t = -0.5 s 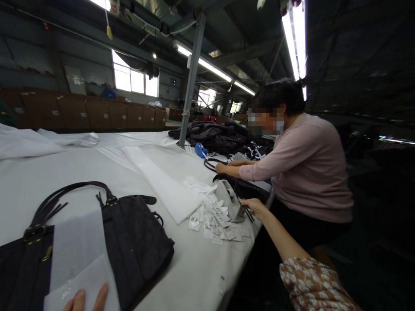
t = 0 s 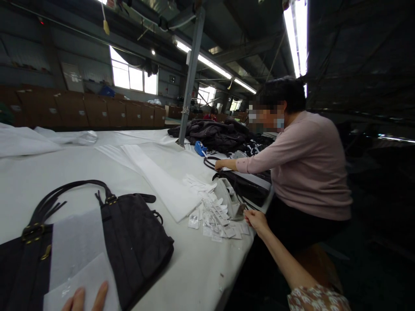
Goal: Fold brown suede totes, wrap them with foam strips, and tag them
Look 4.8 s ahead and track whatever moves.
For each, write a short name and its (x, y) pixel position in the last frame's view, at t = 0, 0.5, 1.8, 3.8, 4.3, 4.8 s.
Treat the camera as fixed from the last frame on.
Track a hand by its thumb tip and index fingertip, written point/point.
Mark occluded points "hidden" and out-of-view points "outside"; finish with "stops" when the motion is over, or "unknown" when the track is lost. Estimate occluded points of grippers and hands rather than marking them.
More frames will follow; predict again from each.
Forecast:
dark brown suede tote: (81, 257) (81, 257) (81, 257) (81, 257) (81, 257) (106, 243)
wide white foam strip: hidden (86, 270) (102, 262) (94, 249) stops
piece of clear tape: (242, 210) (201, 225) (77, 252) hidden hidden hidden
right hand: (244, 211)/(244, 216) (202, 224)/(205, 227) (75, 250)/(86, 245) (164, 268)/(162, 244) (201, 174)/(202, 175) (202, 167)/(199, 170)

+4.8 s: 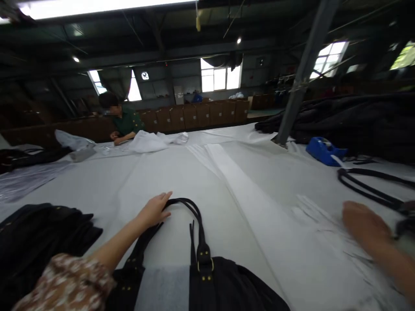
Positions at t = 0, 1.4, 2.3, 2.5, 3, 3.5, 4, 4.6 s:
dark brown suede tote: (175, 289) (166, 266) (160, 267) (162, 268) (162, 270) (163, 270) (160, 270) (164, 272)
small white foam tie: hidden (172, 197) (166, 178) (166, 180) (167, 179) (170, 180) (168, 181) (163, 178)
left hand: (167, 212)/(170, 193) (175, 182)/(172, 187) (167, 170)/(166, 171) (168, 171)/(166, 173) (169, 173)/(168, 176) (170, 171)/(169, 172) (171, 171)/(166, 171) (163, 162)/(162, 164)
right hand: (349, 207)/(335, 210) (169, 201)/(171, 195) (169, 173)/(168, 179) (167, 174)/(169, 182) (169, 174)/(168, 182) (168, 175)/(168, 181) (167, 174)/(168, 177) (165, 191)/(159, 184)

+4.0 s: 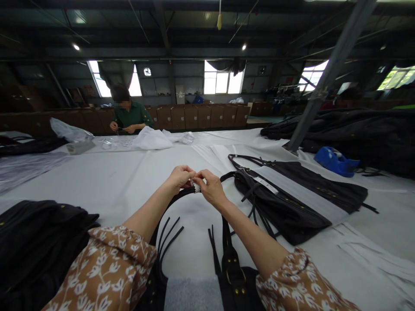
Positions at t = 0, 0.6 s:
left hand: (198, 174)/(193, 173) (189, 163)/(188, 166)
right hand: (196, 177)/(196, 181) (191, 195)/(185, 188)

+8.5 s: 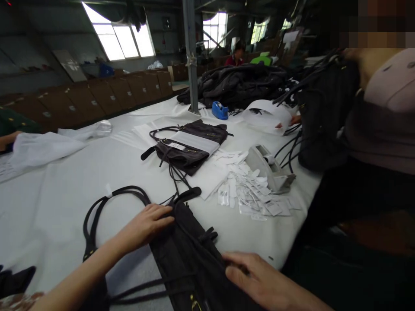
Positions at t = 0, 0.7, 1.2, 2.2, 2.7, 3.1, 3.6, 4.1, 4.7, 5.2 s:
dark brown suede tote: (165, 272) (177, 256) (180, 253) (183, 255) (154, 240) (140, 260) outside outside outside outside
left hand: (159, 222)/(172, 217) (182, 223)/(187, 222) (182, 217)/(185, 220) (175, 220)/(179, 217) (181, 215)/(176, 212) (180, 219)/(180, 210) outside outside outside unknown

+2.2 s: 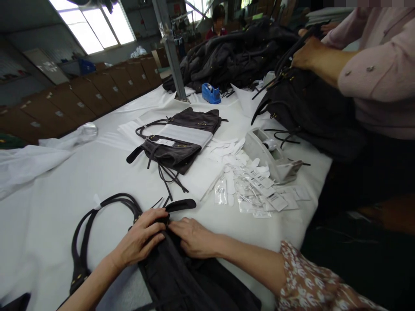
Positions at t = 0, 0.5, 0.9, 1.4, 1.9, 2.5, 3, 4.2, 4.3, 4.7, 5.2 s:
dark brown suede tote: (172, 276) (150, 251) (140, 268) outside outside outside outside outside outside outside outside
left hand: (161, 234)/(166, 229) (169, 227)/(165, 222) (170, 229)/(170, 218) outside outside outside unknown
right hand: (182, 239)/(167, 233) (191, 230)/(181, 229) unknown

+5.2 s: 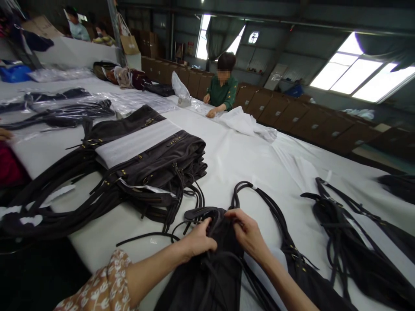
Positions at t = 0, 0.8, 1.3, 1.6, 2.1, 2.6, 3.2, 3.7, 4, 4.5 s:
dark brown suede tote: (250, 281) (244, 308) (244, 310) outside outside outside outside stops
left hand: (216, 246)/(217, 218) (154, 269)/(168, 258) (172, 302)/outside (164, 295)/(170, 269) (171, 304)/(192, 266) (175, 291)/(193, 265) outside/(204, 278) outside/(202, 279) outside/(192, 285) outside/(186, 294)
right hand: (236, 227)/(223, 219) (208, 222)/(209, 221) (207, 220)/(212, 220) (204, 216)/(206, 214) (204, 218)/(207, 215) (204, 219)/(207, 216) outside outside outside outside

